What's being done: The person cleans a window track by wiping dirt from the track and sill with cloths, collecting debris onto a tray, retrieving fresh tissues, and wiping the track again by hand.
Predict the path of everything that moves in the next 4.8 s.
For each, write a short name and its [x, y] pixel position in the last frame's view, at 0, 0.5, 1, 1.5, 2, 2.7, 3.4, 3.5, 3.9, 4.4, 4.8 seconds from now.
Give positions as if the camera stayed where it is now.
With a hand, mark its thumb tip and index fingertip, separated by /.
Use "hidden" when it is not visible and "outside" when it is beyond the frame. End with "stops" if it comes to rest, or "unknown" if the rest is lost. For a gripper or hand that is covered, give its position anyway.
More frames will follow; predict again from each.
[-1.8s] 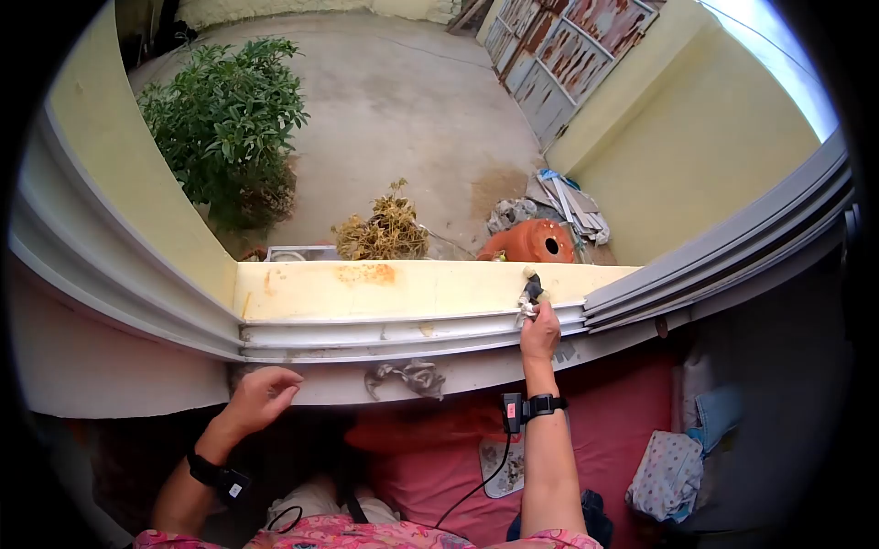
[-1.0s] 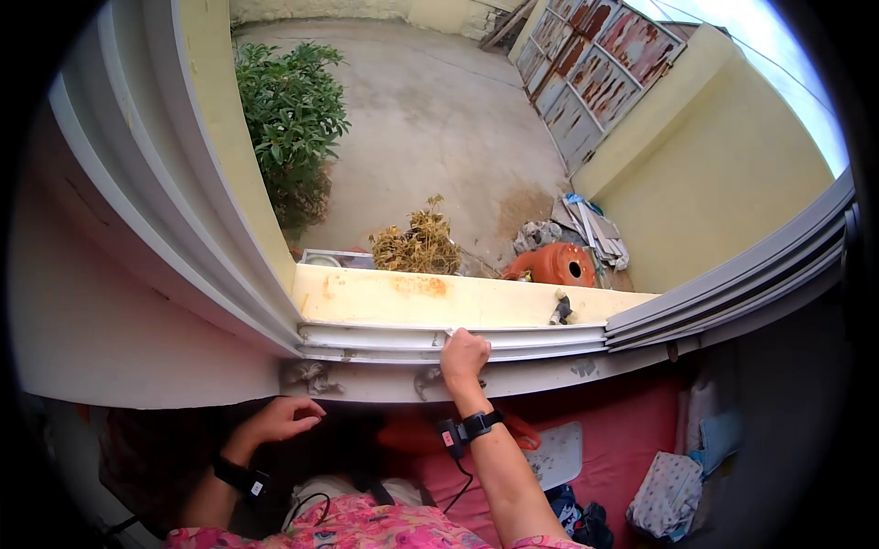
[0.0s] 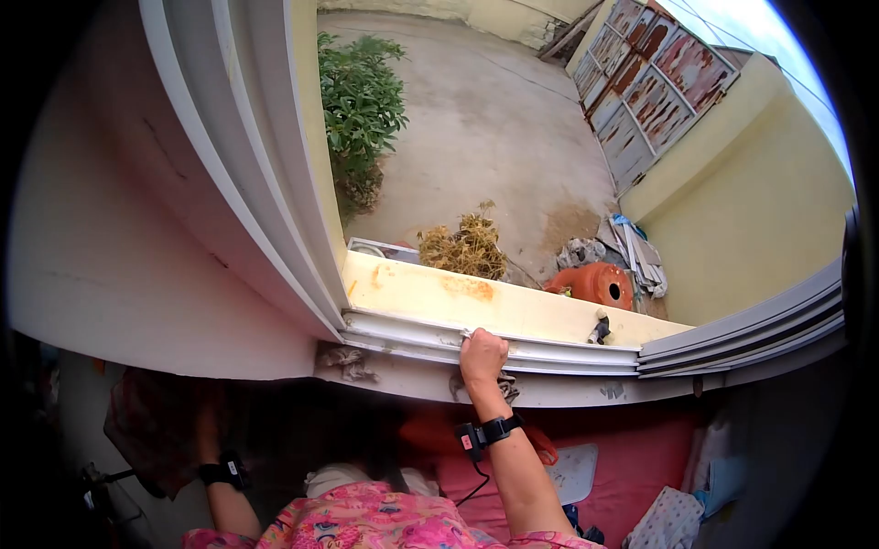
crumpled white tissue: [467, 334] [426, 323] [343, 312] [371, 321] [374, 317] [380, 322] [356, 318] [361, 319] [376, 319] [384, 325] [395, 332]
left hand: [209, 396]/[215, 393] [246, 385]/[246, 379] [244, 402]/[242, 391] [242, 406]/[242, 400] [240, 402]/[239, 394] [238, 407]/[236, 400] [234, 410]/[233, 404] [234, 411]/[234, 405] [233, 406]/[232, 402] [236, 404]/[236, 398] [228, 418]/[228, 411]
right hand: [469, 341]/[474, 343] [434, 323]/[435, 317] [352, 327]/[353, 325] [386, 333]/[383, 327] [381, 329]/[381, 326] [387, 330]/[387, 329] [368, 327]/[367, 327] [356, 325]/[357, 324] [380, 330]/[382, 328] [393, 332]/[394, 332] [404, 335]/[396, 329]

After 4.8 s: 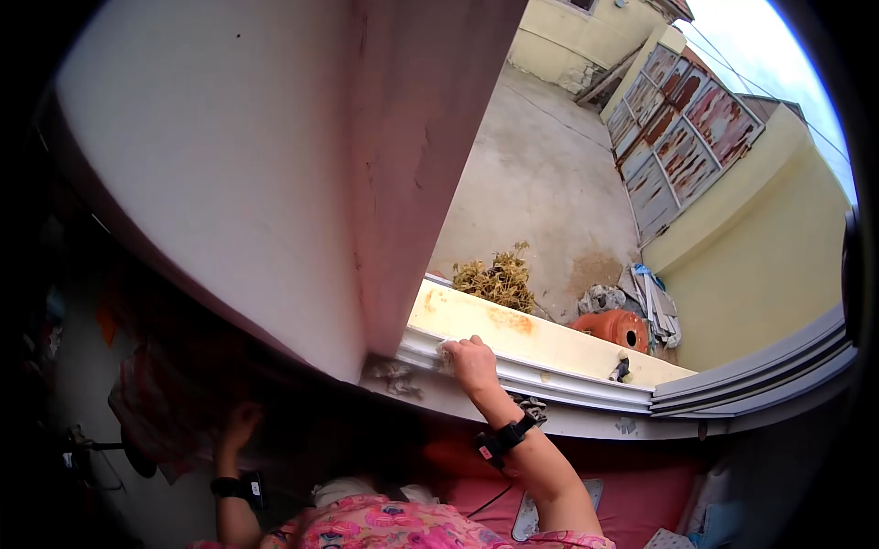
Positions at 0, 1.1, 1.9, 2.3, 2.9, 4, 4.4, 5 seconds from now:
crumpled white tissue: [445, 353] [436, 346] [450, 350] [454, 351] [528, 371] [456, 350] [485, 359] [486, 359]
left hand: [258, 415]/[258, 408] [285, 405]/[285, 399] [287, 403]/[286, 396] [288, 404]/[288, 397] [319, 405]/[321, 399] [318, 406]/[319, 400] [311, 405]/[311, 399] [440, 393]/[447, 386]
right hand: [453, 356]/[446, 350] [447, 354]/[446, 356] [460, 356]/[455, 355] [465, 354]/[460, 355] [536, 373]/[527, 373] [464, 358]/[461, 356] [494, 368]/[487, 364] [498, 364]/[494, 354]

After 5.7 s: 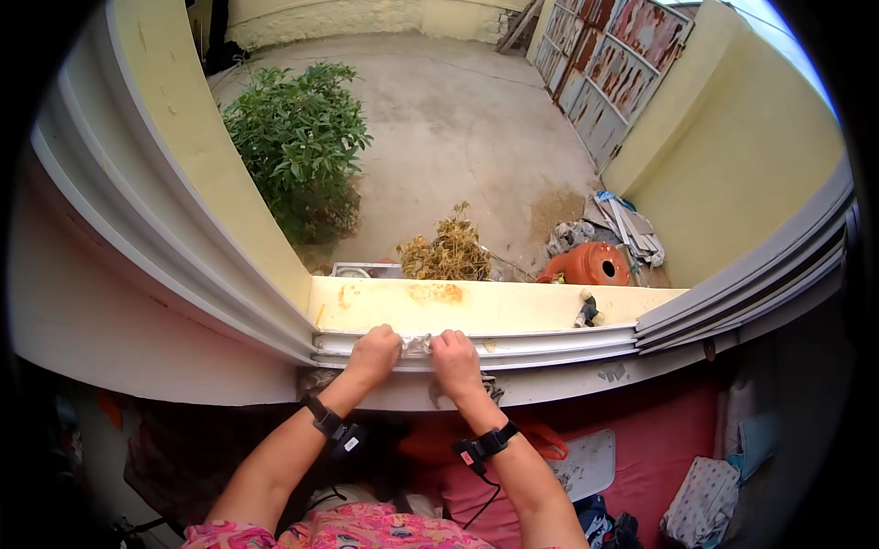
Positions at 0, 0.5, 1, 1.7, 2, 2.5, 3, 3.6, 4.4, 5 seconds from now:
crumpled white tissue: [418, 346] [420, 343] [421, 342] [398, 339] [383, 345] [389, 339] [420, 335] [608, 470] [588, 490] [525, 350]
left hand: [398, 346]/[395, 348] [398, 350]/[401, 340] [395, 353]/[395, 352] [387, 338]/[387, 322] [373, 340]/[368, 328] [337, 364]/[339, 348] [338, 376]/[342, 363] [377, 355]/[384, 345] [387, 368]/[393, 358] [361, 370]/[368, 361]
right hand: [437, 348]/[437, 349] [451, 348]/[448, 338] [446, 350]/[446, 347] [395, 348]/[404, 350] [393, 342]/[400, 346] [393, 341]/[403, 341] [430, 335]/[425, 328] [609, 471]/[606, 471] [595, 491]/[597, 488] [539, 351]/[540, 345]

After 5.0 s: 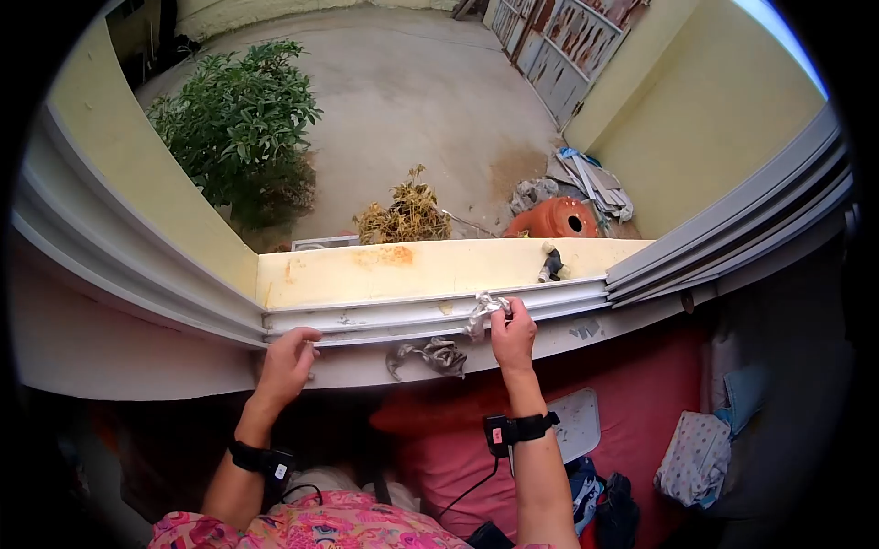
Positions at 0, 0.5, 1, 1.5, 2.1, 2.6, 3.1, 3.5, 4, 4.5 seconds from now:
crumpled white tissue: [485, 310] [378, 312] [315, 315] [341, 304] [588, 437] [573, 429] [454, 376] [336, 294] [335, 290] [333, 305]
white rectangular plastic tray: [567, 428] [567, 428] [567, 428] [567, 428] [567, 428] [567, 428] [567, 428] [567, 428] [567, 433] [576, 444]
left hand: [309, 347]/[316, 337] [286, 374]/[293, 367] [263, 382]/[269, 375] [281, 382]/[290, 377] [333, 368]/[343, 364] [348, 372]/[357, 360] [435, 382]/[448, 364] [332, 303]/[334, 286] [332, 299]/[335, 283] [336, 312]/[335, 299]
right hand: [499, 310]/[500, 304] [378, 316]/[390, 316] [315, 315]/[325, 317] [338, 297]/[336, 294] [589, 435]/[588, 438] [582, 430]/[579, 431] [466, 388]/[463, 376] [506, 459]/[504, 456] [520, 465]/[513, 460] [540, 493]/[537, 485]

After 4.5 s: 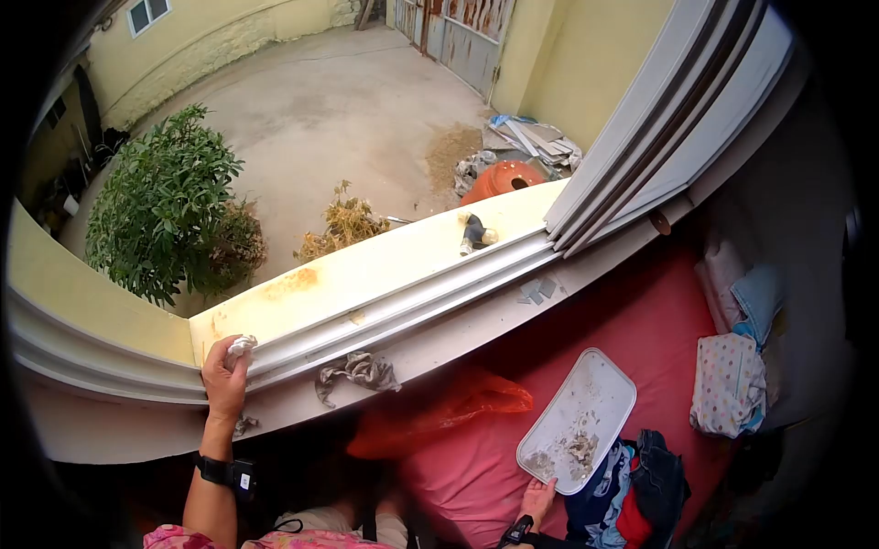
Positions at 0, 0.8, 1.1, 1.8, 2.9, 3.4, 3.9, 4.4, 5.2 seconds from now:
crumpled white tissue: [240, 347] [233, 366] [218, 351] [212, 360] [206, 383] [202, 414] [204, 474] [233, 519] hidden
white rectangular plastic tray: [577, 420] [422, 253] [369, 177] [296, 176] [241, 267] [283, 188] [295, 346] [298, 546] [231, 544]
left hand: [245, 353]/[240, 340] [234, 382]/[232, 363] [221, 365]/[216, 347] [218, 379]/[212, 355] [207, 398]/[201, 376] [200, 421]/[191, 401] [205, 479]/[195, 468] [226, 494]/[241, 492] [229, 541]/[230, 537]
right hand: [558, 480]/[554, 472] [518, 339]/[516, 316] [437, 199]/[437, 196] [326, 184]/[328, 187] [259, 240]/[260, 242] [326, 184]/[332, 188] [401, 408]/[398, 388] [437, 515]/[428, 507] [341, 368]/[365, 350]

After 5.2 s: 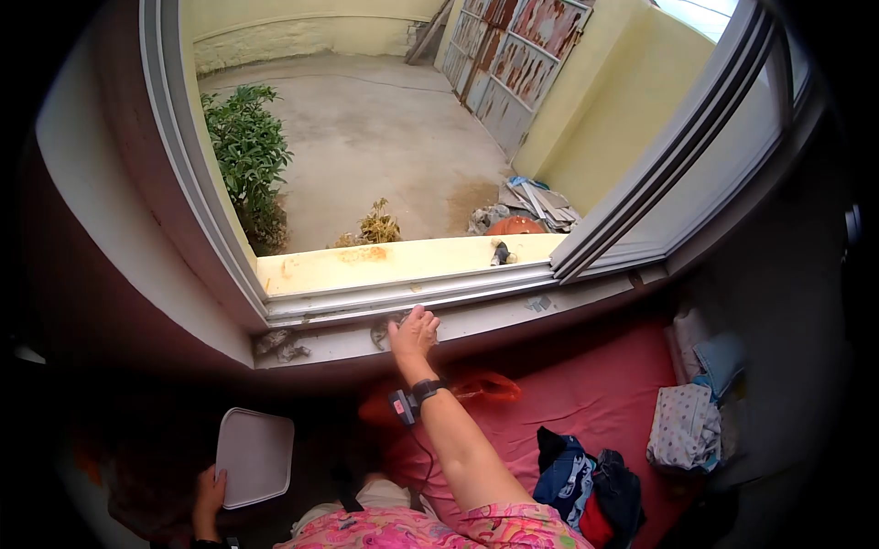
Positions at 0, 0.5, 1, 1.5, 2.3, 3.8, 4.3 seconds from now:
dirty gray rag: [398, 328] [531, 260] [524, 272] [395, 288] [306, 301] hidden hidden
white rectangular plastic tray: [254, 457] [227, 459] [225, 477] [220, 463] [220, 465] outside hidden
left hand: [224, 473]/[224, 470] [195, 474]/[195, 473] [195, 496]/[192, 495] [193, 479]/[191, 479] [201, 485]/[202, 491] outside unknown
right hand: [392, 324]/[417, 312] [536, 265]/[544, 258] [529, 270]/[534, 268] [397, 290]/[409, 286] [313, 295]/[311, 293] outside unknown

